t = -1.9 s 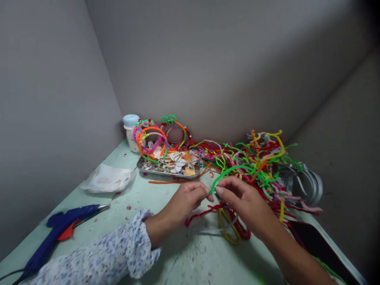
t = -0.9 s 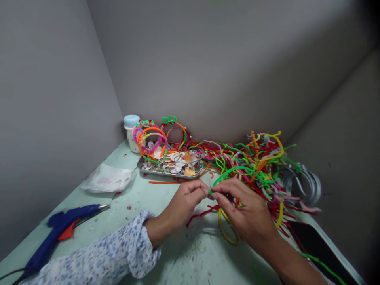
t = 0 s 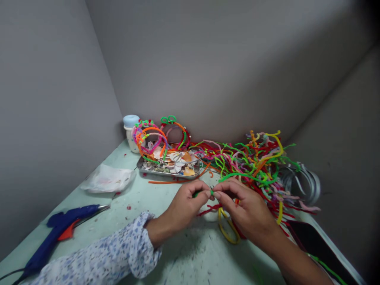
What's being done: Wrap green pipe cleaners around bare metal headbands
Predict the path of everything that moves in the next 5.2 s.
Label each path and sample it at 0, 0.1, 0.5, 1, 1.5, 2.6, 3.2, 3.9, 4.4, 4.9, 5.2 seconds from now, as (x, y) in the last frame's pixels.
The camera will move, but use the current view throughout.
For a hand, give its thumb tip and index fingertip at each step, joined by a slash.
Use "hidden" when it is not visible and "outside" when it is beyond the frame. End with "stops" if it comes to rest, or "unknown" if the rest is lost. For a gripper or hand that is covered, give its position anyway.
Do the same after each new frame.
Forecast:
green pipe cleaner: (232, 175) (231, 172) (231, 174) (209, 193) (207, 192) (209, 194) (214, 200) (211, 173) (202, 178) (201, 181) (201, 181)
metal headband: (213, 212) (212, 214) (212, 217) (212, 209) (211, 208) (211, 208) (210, 204) (206, 186) (211, 187) (208, 190) (208, 192)
left hand: (212, 193)/(214, 199) (211, 192)/(214, 199) (211, 191)/(214, 198) (211, 193)/(213, 200) (210, 192)/(210, 198) (209, 195)/(211, 198) (209, 196)/(211, 199) (199, 175)/(200, 175) (206, 184)/(206, 187) (205, 183)/(201, 193) (205, 185)/(199, 194)
right hand: (216, 192)/(213, 193) (217, 191)/(214, 191) (217, 191)/(214, 192) (216, 192)/(213, 196) (215, 192)/(214, 196) (214, 194)/(216, 199) (214, 197)/(217, 206) (219, 181)/(213, 179) (216, 191)/(207, 192) (214, 196)/(206, 196) (213, 199)/(206, 197)

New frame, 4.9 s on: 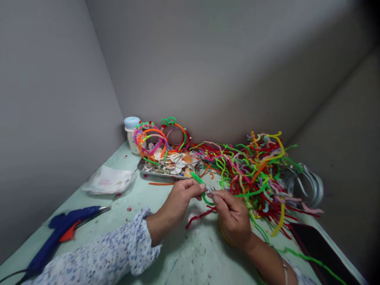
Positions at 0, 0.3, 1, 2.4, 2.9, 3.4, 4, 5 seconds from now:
green pipe cleaner: (201, 183) (201, 183) (198, 185) (206, 188) (207, 190) (209, 192) stops
metal headband: (208, 192) (208, 194) (206, 194) (211, 192) (211, 194) (211, 191) (212, 185) (209, 181)
left hand: (205, 185)/(201, 195) (204, 187)/(199, 196) (204, 188)/(198, 196) (206, 190)/(205, 192) (208, 191)/(210, 193) (208, 191)/(211, 191) (209, 191)/(210, 192) (205, 187)/(206, 191)
right hand: (214, 198)/(206, 198) (213, 201)/(207, 199) (211, 201)/(206, 198) (215, 197)/(209, 194) (214, 199)/(208, 197) (213, 201)/(205, 200) (211, 203)/(204, 207) (209, 202)/(203, 199)

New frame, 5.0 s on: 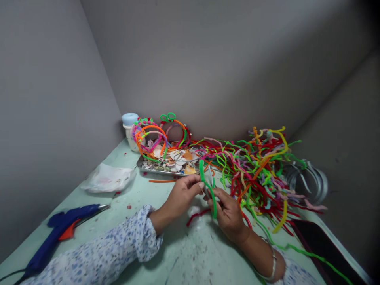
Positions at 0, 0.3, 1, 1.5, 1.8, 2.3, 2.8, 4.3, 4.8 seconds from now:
green pipe cleaner: (210, 192) (214, 191) (208, 187) (224, 199) (216, 188) (226, 185) (224, 194) (222, 190) (219, 183)
metal headband: (210, 179) (207, 181) (201, 184) (204, 192) (206, 198) (208, 192) (206, 195) (203, 196) (201, 197)
left hand: (207, 185)/(207, 189) (203, 181)/(205, 186) (198, 175)/(198, 181) (200, 178)/(203, 183) (205, 181)/(207, 187) (208, 185)/(209, 188) (206, 189)/(204, 194) (202, 192)/(201, 196) (199, 194)/(198, 196)
right hand: (210, 200)/(205, 197) (215, 200)/(207, 191) (210, 207)/(208, 218) (240, 183)/(238, 175) (218, 215)/(212, 210) (212, 194)/(207, 189) (210, 198)/(204, 195) (206, 201)/(201, 204) (205, 201)/(202, 203)

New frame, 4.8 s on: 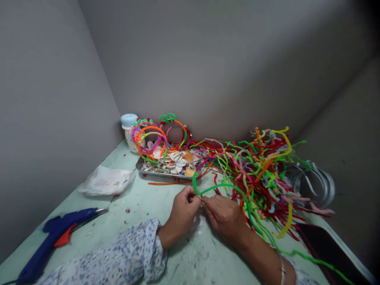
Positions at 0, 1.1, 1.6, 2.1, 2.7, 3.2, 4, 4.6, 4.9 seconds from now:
green pipe cleaner: (221, 186) (216, 185) (216, 187) (217, 185) (218, 188) (217, 192) (205, 186) (231, 185) (230, 208)
metal headband: (202, 200) (200, 199) (199, 199) (203, 197) (207, 197) (208, 197) (209, 195) (210, 191) (210, 189)
left hand: (200, 197)/(199, 200) (197, 198)/(194, 201) (195, 198)/(193, 201) (201, 196)/(199, 196) (205, 198)/(209, 195) (208, 193)/(208, 198) (206, 190)/(207, 192) (200, 182)/(202, 185) (203, 186)/(204, 188)
right hand: (206, 205)/(203, 207) (206, 205)/(201, 201) (205, 208)/(199, 202) (208, 201)/(204, 201) (212, 203)/(206, 202) (212, 203)/(206, 202) (208, 202)/(208, 190) (210, 196)/(219, 181) (218, 200)/(215, 198)

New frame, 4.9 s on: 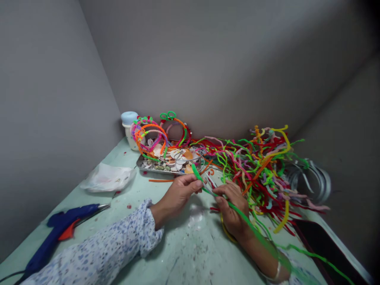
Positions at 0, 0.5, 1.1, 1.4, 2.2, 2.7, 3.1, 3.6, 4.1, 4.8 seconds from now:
green pipe cleaner: (229, 204) (222, 220) (222, 224) (222, 227) (202, 186) (204, 188) (204, 188) (202, 191) (201, 190) (208, 191)
metal headband: (210, 186) (203, 189) (204, 198) (210, 204) (208, 197) (210, 196) (209, 196) (208, 198) (206, 198) (212, 193)
left hand: (203, 182)/(204, 185) (200, 184)/(200, 187) (200, 184)/(199, 186) (208, 191)/(206, 194) (207, 191)/(204, 196) (207, 195)/(207, 196) (208, 196)/(205, 198) (205, 198)/(199, 198) (202, 198)/(197, 198) (207, 194)/(208, 194)
right hand: (218, 196)/(214, 194) (201, 211)/(203, 190) (223, 193)/(214, 186) (210, 198)/(208, 208) (212, 200)/(207, 204) (215, 202)/(209, 200) (214, 201)/(209, 200) (213, 204)/(207, 202) (211, 204)/(205, 201) (216, 200)/(210, 198)

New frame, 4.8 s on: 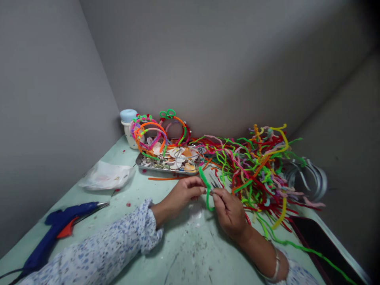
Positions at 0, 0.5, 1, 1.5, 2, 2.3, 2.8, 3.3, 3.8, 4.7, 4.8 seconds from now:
green pipe cleaner: (208, 188) (207, 188) (206, 189) (206, 189) (206, 189) (206, 189) (204, 184) (201, 185) (200, 186) (196, 191) (197, 197)
metal headband: (211, 191) (211, 191) (209, 190) (208, 184) (209, 181) (209, 178) (203, 182) (199, 188) (198, 187) (188, 192) (188, 194)
left hand: (207, 191)/(207, 191) (208, 191)/(210, 191) (206, 190)/(207, 194) (206, 190)/(209, 190) (206, 189)/(209, 190) (205, 188)/(208, 191) (202, 181)/(203, 184) (199, 180)/(201, 184) (196, 181)/(198, 183) (181, 172)/(186, 170) (187, 177)/(192, 175)
right hand: (215, 197)/(209, 195) (214, 196)/(208, 197) (211, 197)/(206, 198) (210, 196)/(204, 198) (209, 195)/(204, 200) (209, 194)/(205, 201) (208, 198)/(209, 191) (212, 194)/(208, 192) (206, 194)/(203, 193) (224, 175)/(228, 160) (228, 173)/(230, 161)

